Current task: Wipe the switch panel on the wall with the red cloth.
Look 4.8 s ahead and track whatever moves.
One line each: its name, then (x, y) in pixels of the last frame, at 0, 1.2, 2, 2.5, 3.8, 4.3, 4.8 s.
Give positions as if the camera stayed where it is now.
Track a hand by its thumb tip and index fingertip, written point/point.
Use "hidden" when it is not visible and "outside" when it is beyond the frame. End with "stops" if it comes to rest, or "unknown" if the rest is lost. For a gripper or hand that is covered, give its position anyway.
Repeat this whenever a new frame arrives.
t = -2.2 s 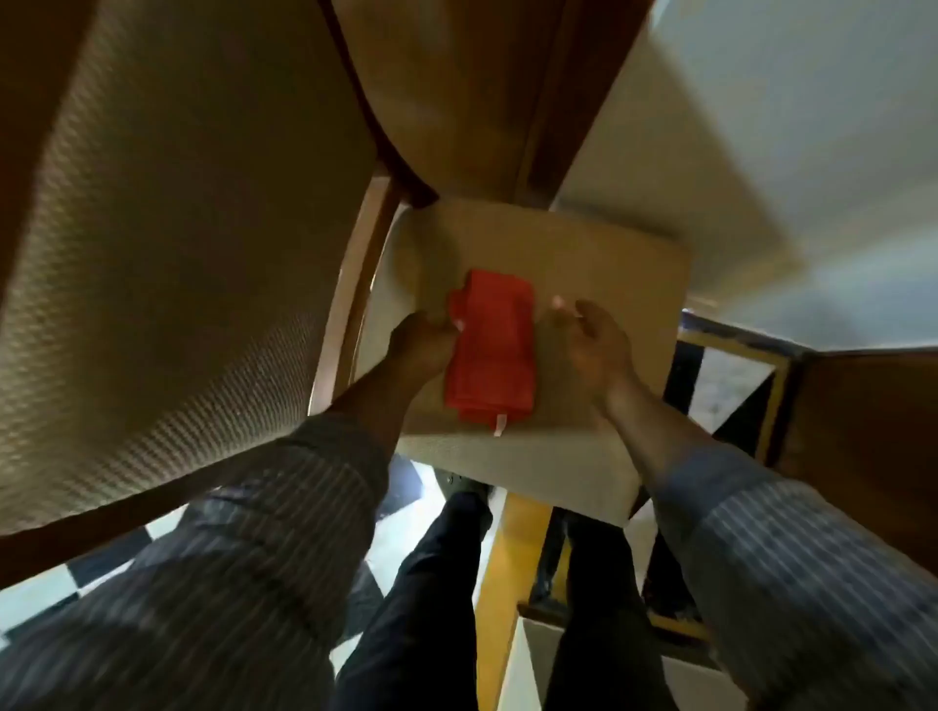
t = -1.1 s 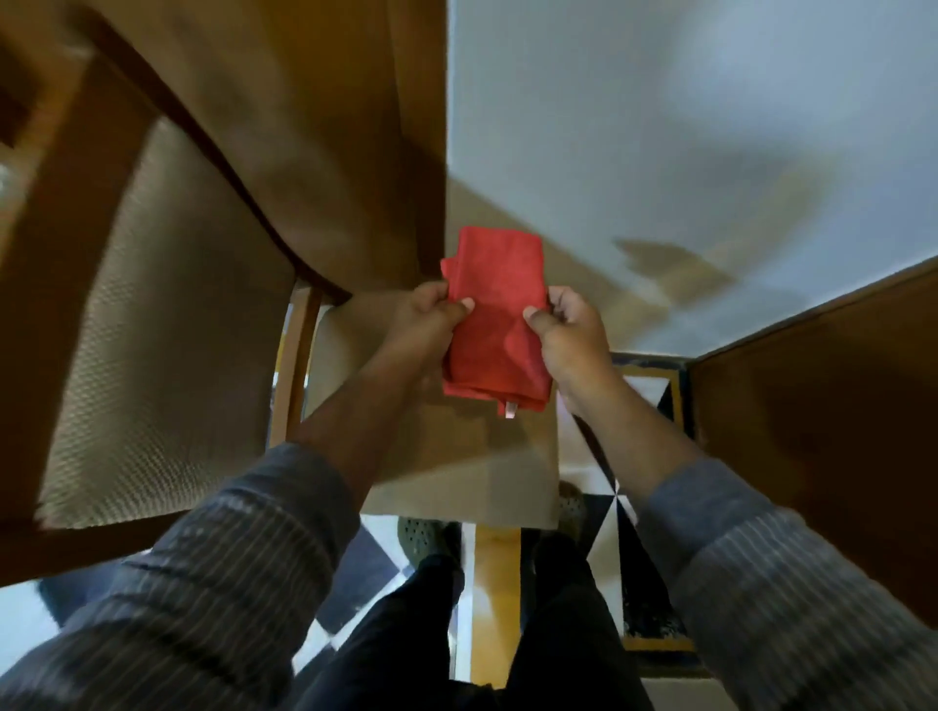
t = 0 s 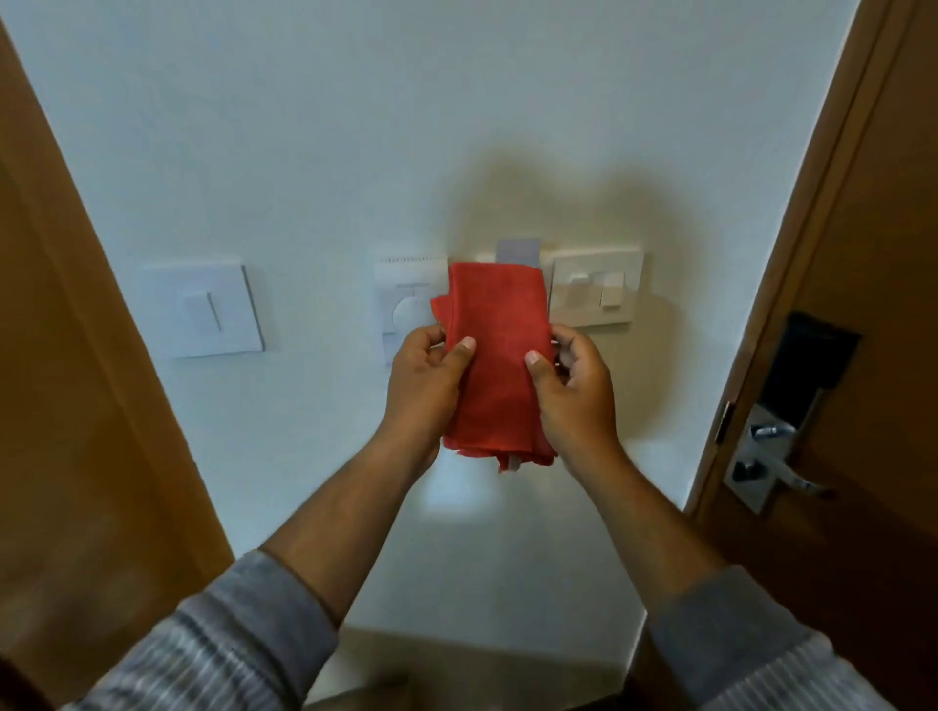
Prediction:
folded red cloth: (498, 362) (511, 314) (524, 320) (530, 313) (521, 310) (531, 309) (528, 328)
left hand: (467, 336)/(462, 331) (438, 167)/(380, 66) (439, 156)/(368, 53) (438, 157)/(360, 56) stops
right hand: (533, 345)/(542, 323) (472, 319)/(481, 266) (480, 329)/(496, 275) (481, 328)/(499, 267) (475, 315)/(480, 265) (486, 315)/(509, 259) (488, 337)/(504, 285)

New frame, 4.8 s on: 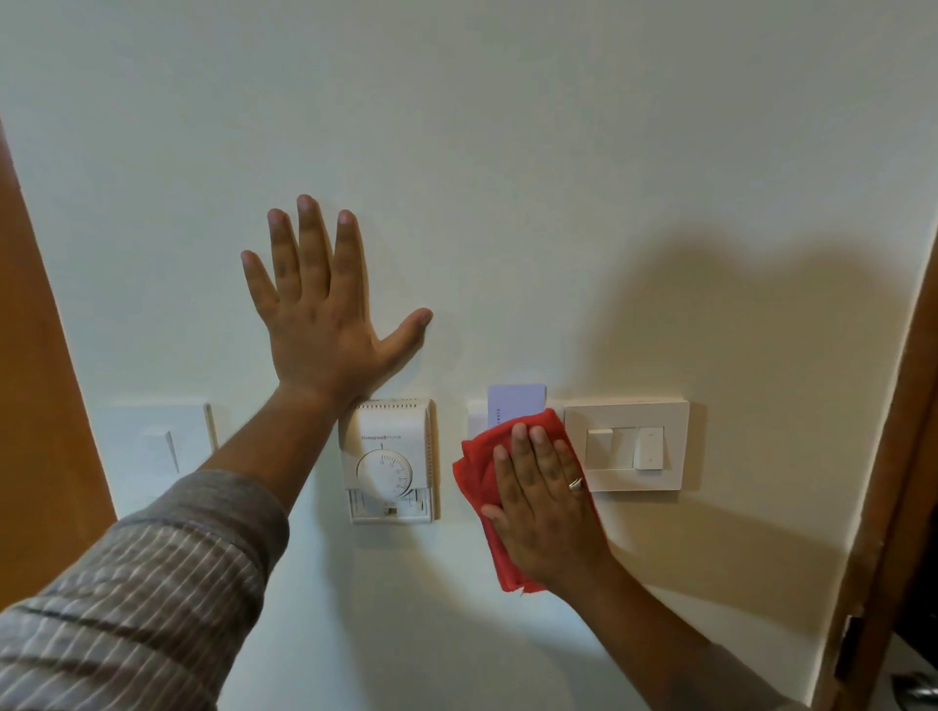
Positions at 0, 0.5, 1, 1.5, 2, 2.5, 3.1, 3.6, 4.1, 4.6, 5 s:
folded red cloth: (528, 498) (516, 494) (519, 494) (513, 488) (520, 495) (534, 506) (527, 491) (542, 499) (539, 501) (519, 494) (502, 507)
left hand: (422, 301)/(336, 209) (421, 300)/(335, 211) (422, 300)/(337, 211) (420, 300)/(336, 211) (423, 304)/(337, 213) (421, 308)/(336, 217) (423, 307)/(338, 213) (423, 308)/(338, 212) (420, 309)/(337, 213) (421, 309)/(339, 216) (393, 350)/(323, 281)
right hand: (482, 497)/(501, 438) (461, 492)/(473, 436) (467, 493)/(465, 441) (459, 488)/(461, 436) (470, 497)/(462, 451) (494, 511)/(503, 455) (490, 490)/(488, 439) (504, 495)/(514, 436) (503, 507)/(482, 468) (503, 462)/(502, 421) (511, 456)/(535, 455)

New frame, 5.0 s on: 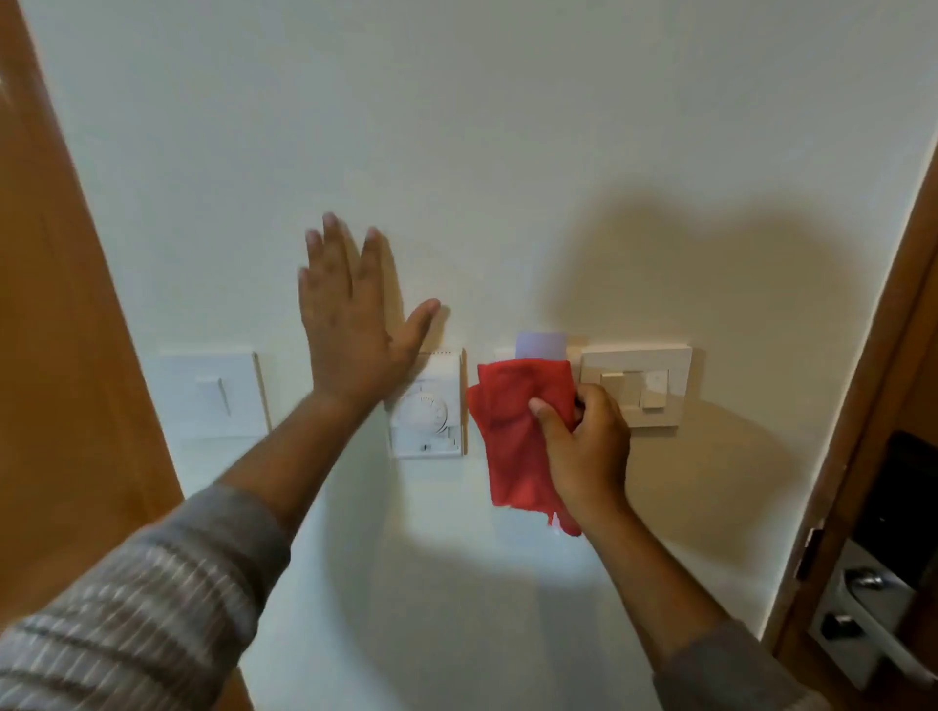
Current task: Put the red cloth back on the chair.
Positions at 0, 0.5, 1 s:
folded red cloth: (528, 440) (374, 542) outside
left hand: (433, 300)/(363, 235) (339, 495)/(373, 504) outside
right hand: (536, 396)/(557, 395) (393, 440)/(406, 445) outside

